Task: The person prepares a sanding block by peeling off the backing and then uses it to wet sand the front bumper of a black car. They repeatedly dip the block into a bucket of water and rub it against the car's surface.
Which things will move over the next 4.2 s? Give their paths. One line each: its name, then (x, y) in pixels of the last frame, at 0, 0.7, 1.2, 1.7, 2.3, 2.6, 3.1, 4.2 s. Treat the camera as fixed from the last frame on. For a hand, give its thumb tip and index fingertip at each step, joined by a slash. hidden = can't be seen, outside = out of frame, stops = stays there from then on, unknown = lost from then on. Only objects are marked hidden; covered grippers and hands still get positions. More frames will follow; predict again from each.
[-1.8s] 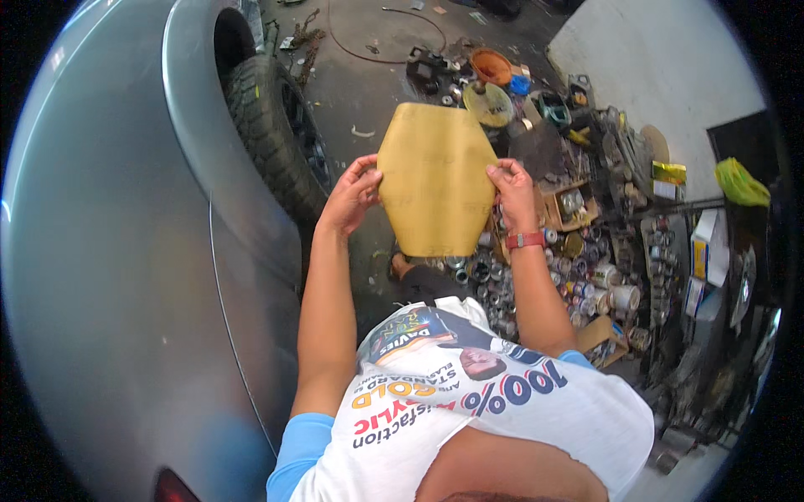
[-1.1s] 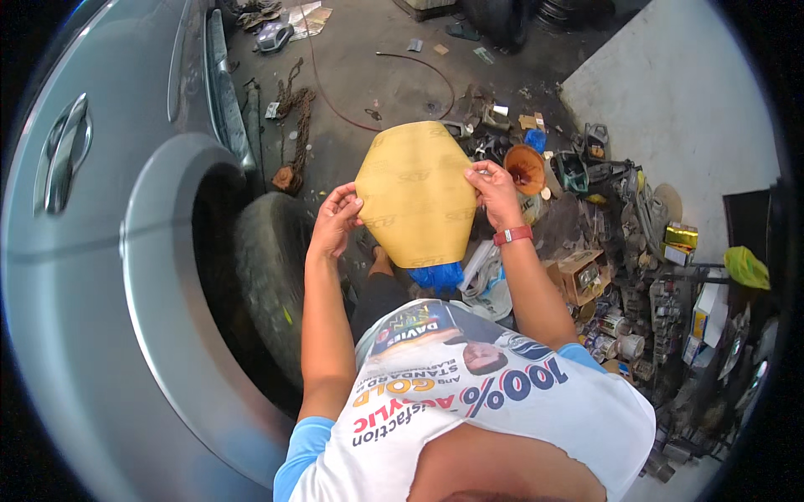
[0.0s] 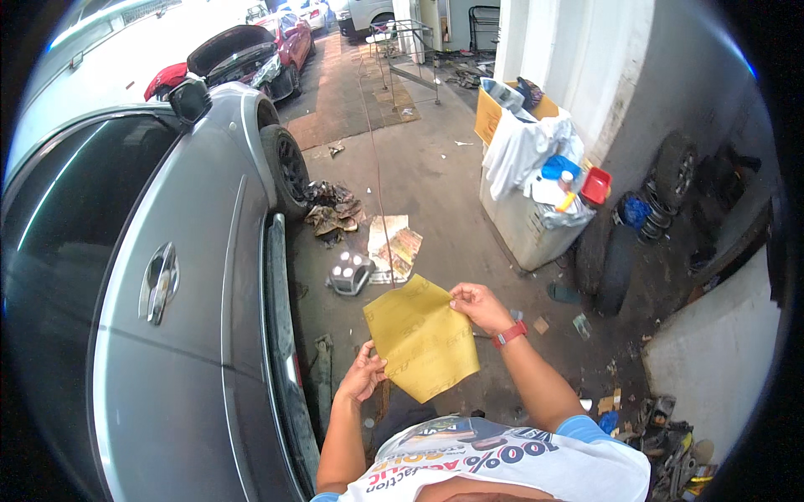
yellow-backed grey sandpaper sheet: (420, 336) (421, 127) (370, 95) (357, 64) (335, 47) (329, 46) (328, 36) (325, 27)
left hand: (384, 359)/(378, 342) (395, 148)/(403, 141) (358, 94)/(359, 99) (355, 62)/(353, 64) (329, 47)/(328, 49) (324, 45)/(324, 47) (324, 36)/(324, 37) (320, 27)/(321, 29)
right hand: (451, 302)/(448, 297) (447, 114)/(436, 125) (378, 87)/(373, 86) (359, 58)/(362, 60) (336, 43)/(336, 44) (330, 43)/(330, 43) (330, 33)/(330, 34) (329, 25)/(329, 25)

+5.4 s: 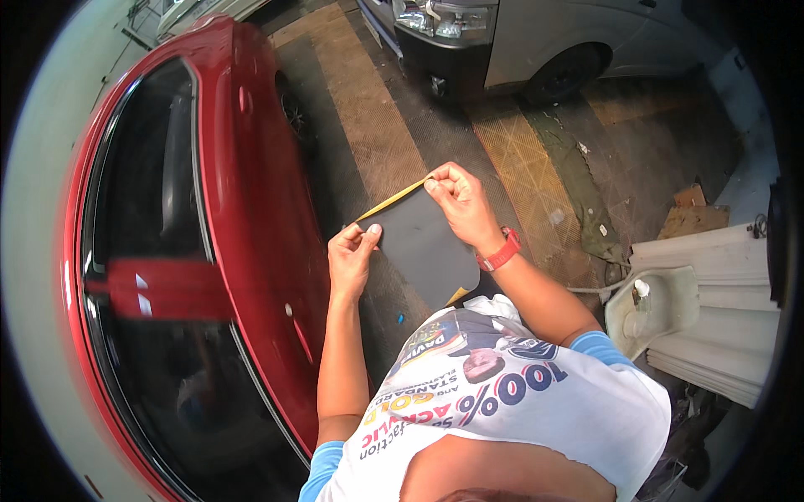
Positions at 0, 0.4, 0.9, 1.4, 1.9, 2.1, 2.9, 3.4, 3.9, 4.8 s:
yellow-backed grey sandpaper sheet: (421, 245) (352, 105) (308, 30) outside outside outside outside outside outside outside
left hand: (378, 226)/(372, 245) (306, 99)/(316, 108) (292, 33)/(292, 44) outside/(296, 3) outside outside outside outside outside outside
right hand: (428, 185)/(429, 189) (350, 66)/(353, 73) (313, 6)/(314, 8) outside outside outside outside outside outside outside

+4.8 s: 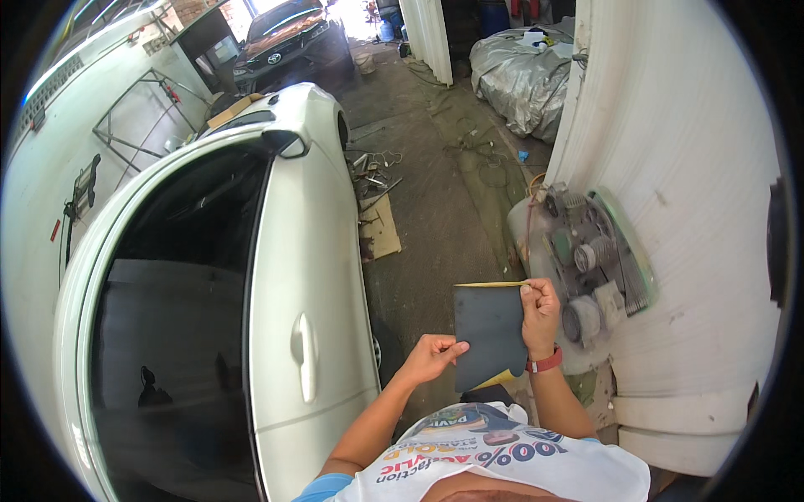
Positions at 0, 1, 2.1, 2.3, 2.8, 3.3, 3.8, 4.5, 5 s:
yellow-backed grey sandpaper sheet: (489, 334) (436, 80) (385, 45) (388, 40) (385, 32) (366, 26) (362, 32) (363, 23) (365, 24)
left hand: (466, 344)/(452, 360) (419, 93)/(408, 88) (379, 44)/(379, 44) (388, 37)/(388, 37) (381, 30)/(381, 31) (359, 25)/(363, 26) (354, 31)/(358, 33) (359, 25)/(351, 25) (357, 24)/(356, 26)
right hand: (525, 285)/(523, 289) (450, 67)/(451, 68) (393, 38)/(394, 39) (391, 34)/(390, 33) (383, 30)/(384, 31) (367, 20)/(366, 22) (369, 27)/(368, 28) (372, 18)/(372, 22) (375, 22)/(374, 24)

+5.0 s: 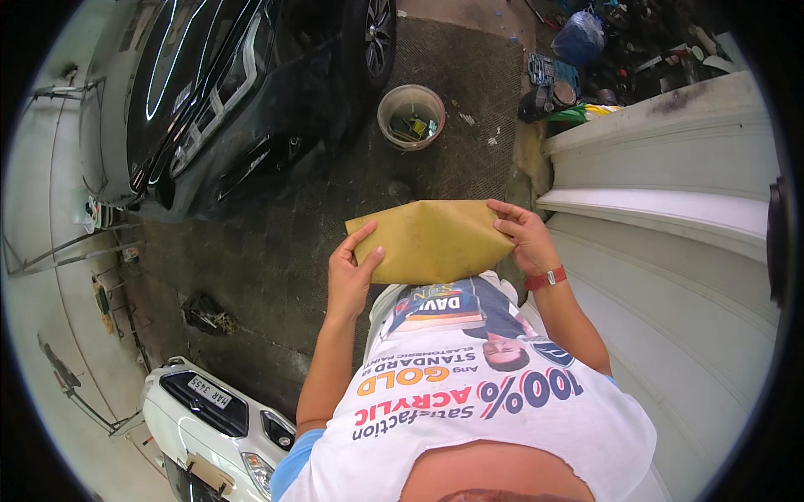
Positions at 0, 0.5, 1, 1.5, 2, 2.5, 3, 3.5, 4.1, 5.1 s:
yellow-backed grey sandpaper sheet: (430, 238) (394, 109) (392, 98) (419, 80) (460, 100) (479, 46) (445, 52) (436, 36) (445, 37) (471, 30)
left hand: (383, 252)/(377, 227) (340, 143)/(338, 108) (369, 108)/(325, 86) (414, 100)/(340, 98) (435, 131)/(397, 123) (457, 89)/(411, 64) (417, 48)/(396, 48) (427, 51)/(385, 50) (419, 54)/(393, 47) (446, 30)/(437, 20)
right hand: (495, 225)/(488, 206) (487, 98)/(482, 73) (439, 71)/(433, 54) (457, 59)/(437, 41) (461, 53)/(438, 40) (480, 41)/(438, 16) (467, 32)/(439, 40) (466, 14)/(450, 6) (467, 9)/outside (473, 11)/(463, 7)

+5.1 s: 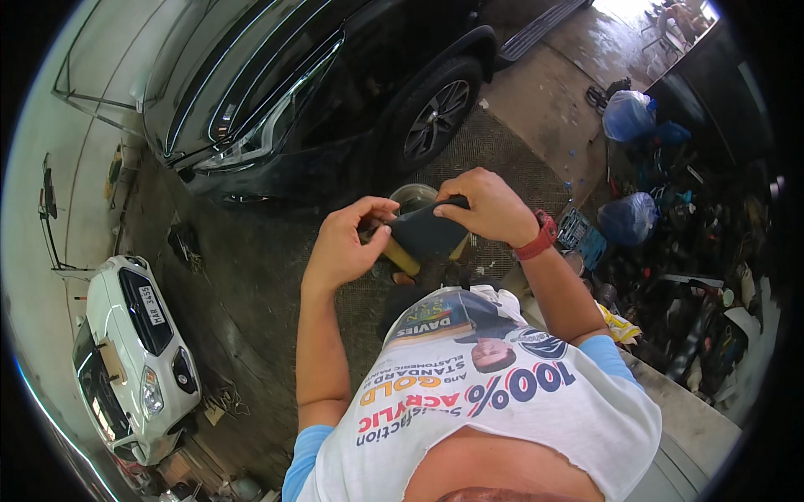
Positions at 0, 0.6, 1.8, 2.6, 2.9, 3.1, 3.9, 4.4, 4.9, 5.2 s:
yellow-backed grey sandpaper sheet: (421, 236) (420, 235) (410, 253) (437, 231) (441, 237) (421, 257) (418, 273) (426, 259) (432, 269) (400, 293)
left hand: (392, 228)/(393, 213) (391, 225)/(387, 223) (408, 216)/(405, 209) (413, 208)/(406, 212) (418, 213)/(411, 215) (405, 210)/(397, 224) (386, 226)/(399, 238) (364, 283)/(377, 266) (378, 286)/(382, 276) (371, 298)/(373, 288)
right hand: (443, 213)/(442, 199) (438, 217)/(440, 206) (421, 217)/(423, 213) (429, 207)/(431, 204) (430, 212)/(432, 209) (421, 215)/(422, 212) (468, 238)/(458, 232) (484, 241)/(476, 233) (486, 237)/(482, 226) (491, 260)/(488, 245)

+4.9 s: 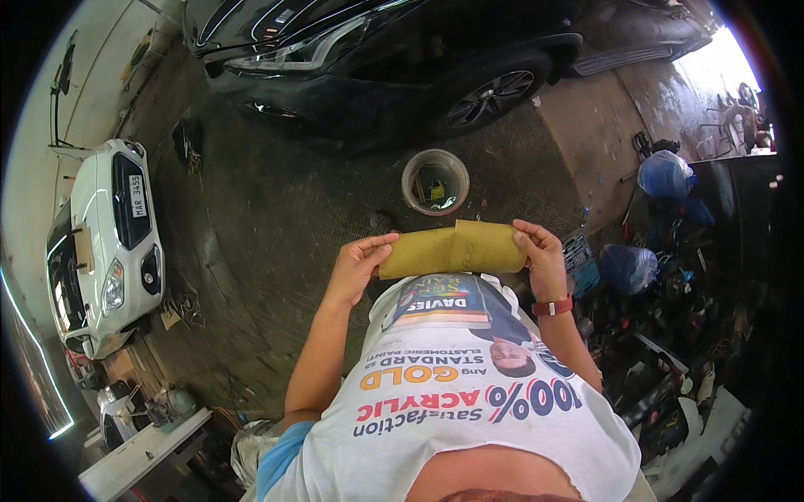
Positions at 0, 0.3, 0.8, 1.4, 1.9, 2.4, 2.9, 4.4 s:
yellow-backed grey sandpaper sheet: (452, 248) (409, 260) (345, 237) (363, 246) (360, 251) (309, 280) (274, 261) (281, 290)
yellow sandpaper half sheet: hidden (486, 258) (521, 224) (454, 184) (438, 194) stops
left hand: (390, 247)/(397, 237) (378, 256)/(382, 245) (326, 250)/(319, 232) (345, 269)/(339, 254) (329, 252)/(354, 240) (282, 291)/(285, 276) (275, 285)/(264, 266) (250, 275)/(265, 280)
right hand: (517, 236)/(515, 223) (511, 260)/(512, 243) (531, 243)/(538, 219) (432, 213)/(434, 185) (359, 253)/(361, 231) (339, 261)/(338, 254) (279, 272)/(286, 262) (286, 271)/(290, 271)

